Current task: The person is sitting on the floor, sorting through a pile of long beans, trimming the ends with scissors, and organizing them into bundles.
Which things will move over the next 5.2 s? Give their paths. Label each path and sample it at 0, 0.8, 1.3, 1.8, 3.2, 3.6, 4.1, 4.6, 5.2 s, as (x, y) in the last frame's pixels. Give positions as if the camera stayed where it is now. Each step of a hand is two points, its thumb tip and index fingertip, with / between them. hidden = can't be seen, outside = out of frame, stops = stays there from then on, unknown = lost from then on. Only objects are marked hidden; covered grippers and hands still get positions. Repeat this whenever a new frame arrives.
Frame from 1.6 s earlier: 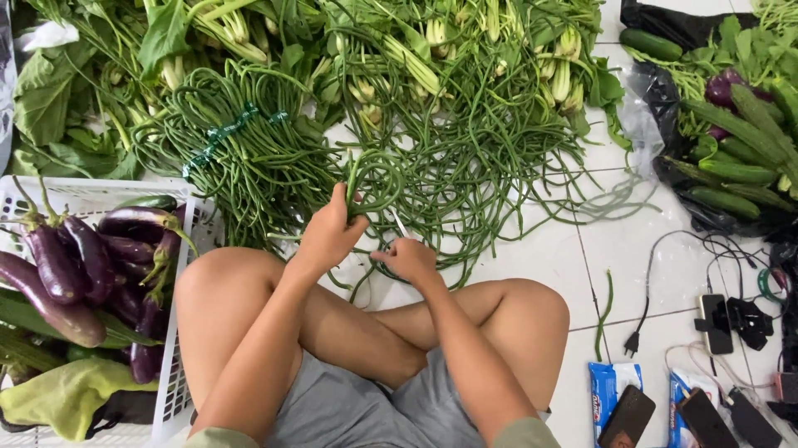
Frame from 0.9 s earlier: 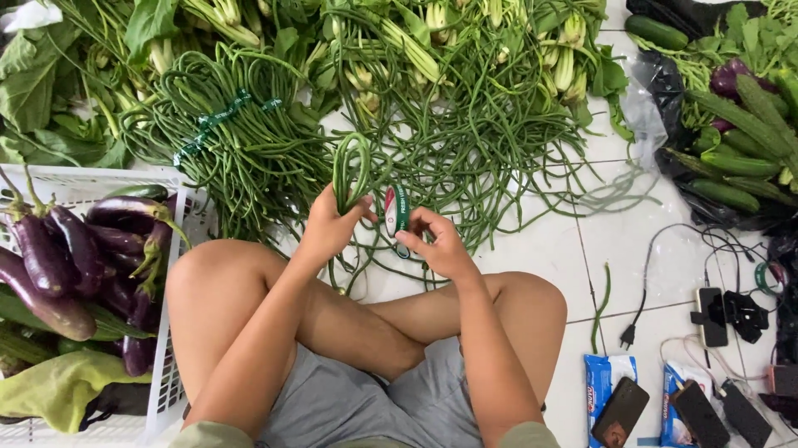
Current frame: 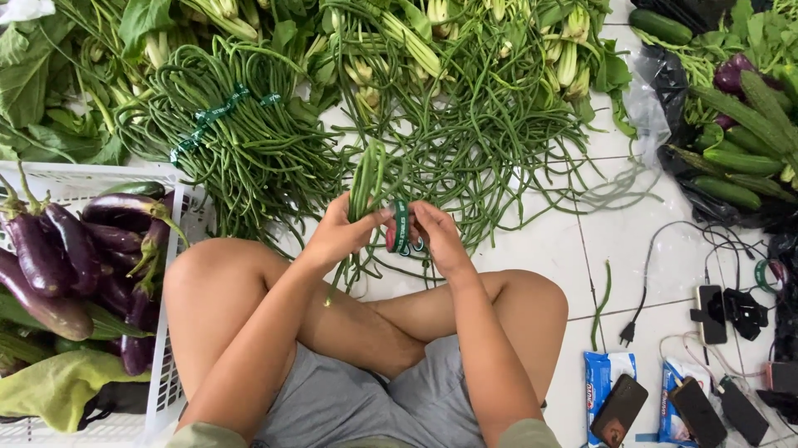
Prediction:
small looped bunch of long beans: (364, 193) (349, 185) (337, 180) (335, 179) (341, 184) (342, 185) stops
roll of green printed tape: (398, 228) (383, 214) (375, 211) (370, 214) (371, 221) stops
left hand: (384, 214)/(374, 214) (381, 201)/(360, 203) (370, 192)/(351, 199) (368, 192)/(349, 198) (374, 198)/(354, 204) (372, 201)/(351, 206) stops
right hand: (421, 205)/(404, 217) (400, 217)/(393, 205) (382, 227)/(382, 200) (383, 222)/(379, 205) (380, 226)/(375, 216) (381, 226)/(381, 217) stops

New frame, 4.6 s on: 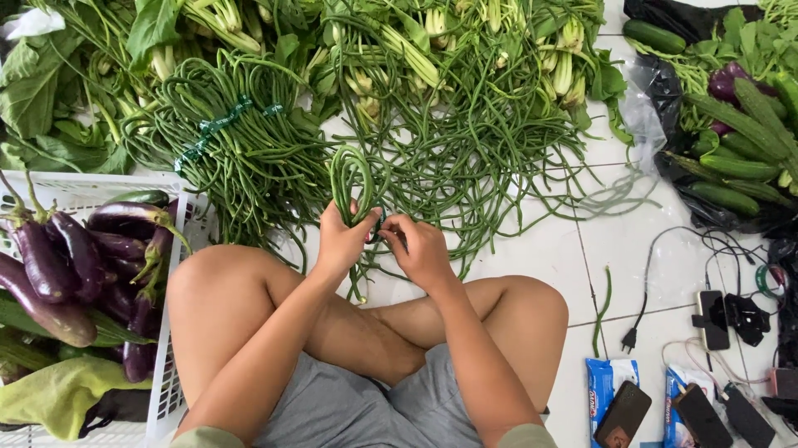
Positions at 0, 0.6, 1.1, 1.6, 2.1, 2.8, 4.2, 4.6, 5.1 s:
left hand: (379, 209)/(358, 215) (376, 209)/(357, 215) (364, 206)/(350, 215) (367, 209)/(357, 217) (373, 216)/(370, 228) (374, 220)/(370, 228) (379, 214)/(373, 216) (382, 216)/(375, 217) (379, 210)/(367, 220)

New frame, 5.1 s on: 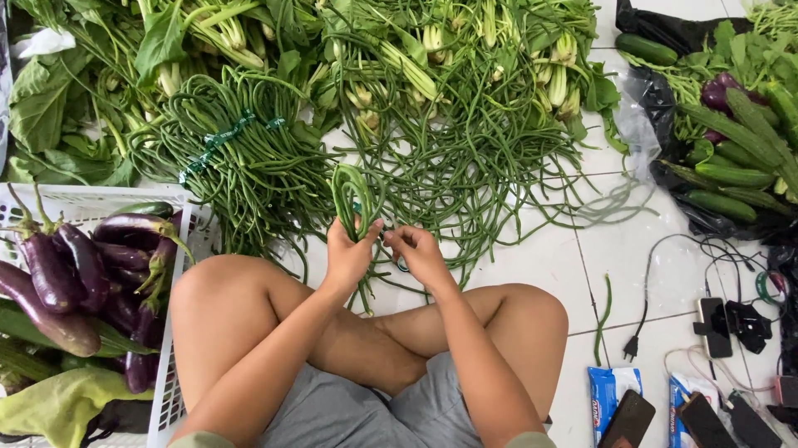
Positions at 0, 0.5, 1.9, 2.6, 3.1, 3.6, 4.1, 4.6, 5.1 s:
small looped bunch of long beans: (353, 209) (357, 211) (369, 216) (360, 215) (354, 213) (356, 212) (361, 213) (359, 213) (349, 215)

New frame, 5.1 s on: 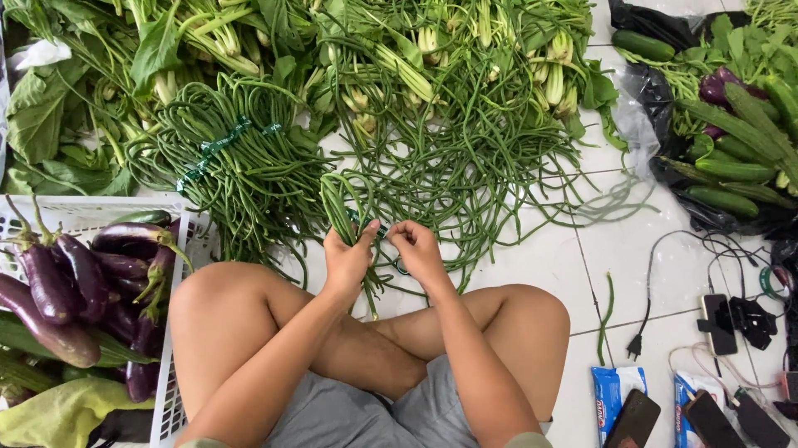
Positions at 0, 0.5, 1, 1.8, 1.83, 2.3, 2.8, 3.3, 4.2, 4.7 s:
small looped bunch of long beans: (347, 217) (346, 216) (343, 216) (308, 199) (309, 199) (358, 211) (372, 217) (379, 218) (380, 224) (381, 225)
roll of green printed tape: (367, 227) (366, 225) (364, 225) (368, 209) (370, 212) (409, 247) (383, 262) (381, 254) (384, 256) (387, 259)
left hand: (373, 222)/(361, 237) (371, 221)/(361, 235) (372, 221)/(358, 236) (339, 195)/(333, 212) (343, 198)/(339, 214) (371, 231)/(359, 234) (364, 243)/(355, 233) (365, 251)/(359, 233) (366, 258)/(369, 237) (371, 261)/(370, 236)
right hand: (392, 239)/(387, 238) (388, 233)/(386, 239) (388, 234)/(387, 237) (416, 231)/(417, 238) (418, 232)/(419, 238) (422, 239)/(423, 246) (381, 249)/(380, 252) (377, 240)/(376, 245) (380, 235)/(376, 238) (384, 231)/(376, 229)

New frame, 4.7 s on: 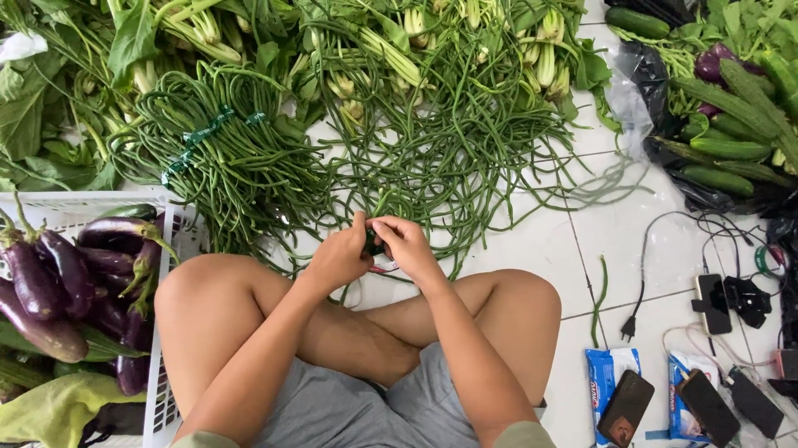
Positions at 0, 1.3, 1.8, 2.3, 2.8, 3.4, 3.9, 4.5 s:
small looped bunch of long beans: (373, 219) (379, 208) (394, 236) (408, 285) (418, 290) (409, 262) (377, 249) (354, 185)
roll of green printed tape: (380, 254) (377, 247) (381, 258) (382, 246) (401, 227) (413, 206) (395, 222) (388, 227)
left hand: (364, 256)/(362, 230) (356, 203)/(361, 219) (375, 230)/(381, 235) (396, 273)/(402, 273) (408, 280)/(412, 278) (401, 262)/(405, 240) (389, 246)/(375, 236) (350, 194)/(355, 213)
right hand: (376, 225)/(368, 223) (376, 243)/(370, 241) (386, 243)/(383, 241) (386, 237)/(383, 245) (401, 211)/(386, 213) (415, 183)/(393, 183) (390, 212)/(371, 211) (396, 222)/(392, 248)

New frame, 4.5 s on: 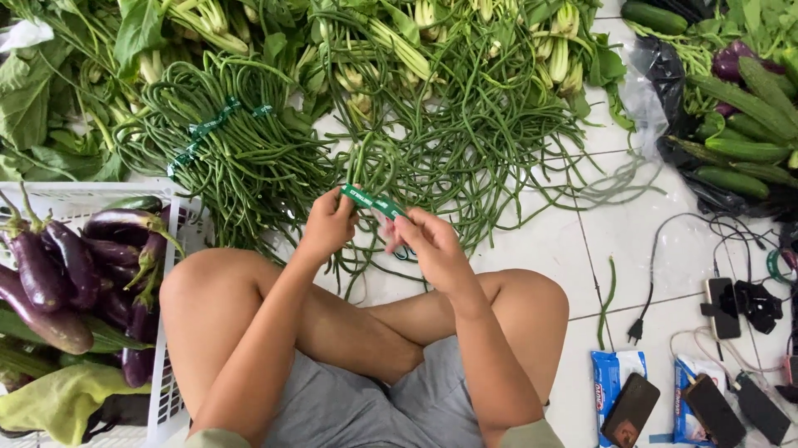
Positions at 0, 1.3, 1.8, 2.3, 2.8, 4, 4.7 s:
small looped bunch of long beans: (357, 180) (354, 179) (345, 178) (332, 174) (318, 171) (332, 172) (325, 168)
roll of green printed tape: (390, 224) (368, 217) (363, 216) (358, 210) (352, 198) (365, 197) (374, 222)
black-handled scissors: hidden (400, 241) (399, 239) (419, 231) (363, 251) (355, 241) (351, 245)
left hand: (352, 189)/(357, 208) (339, 189)/(343, 213) (333, 188)/(337, 214) (319, 184)/(329, 207) (311, 181)/(322, 193) (326, 186)/(335, 210) (319, 179)/(330, 199)
right hand: (398, 219)/(394, 245) (403, 208)/(391, 202) (401, 251)/(414, 252) (418, 232)/(422, 248) (368, 244)/(359, 276) (373, 234)/(353, 265) (364, 242)/(348, 272)

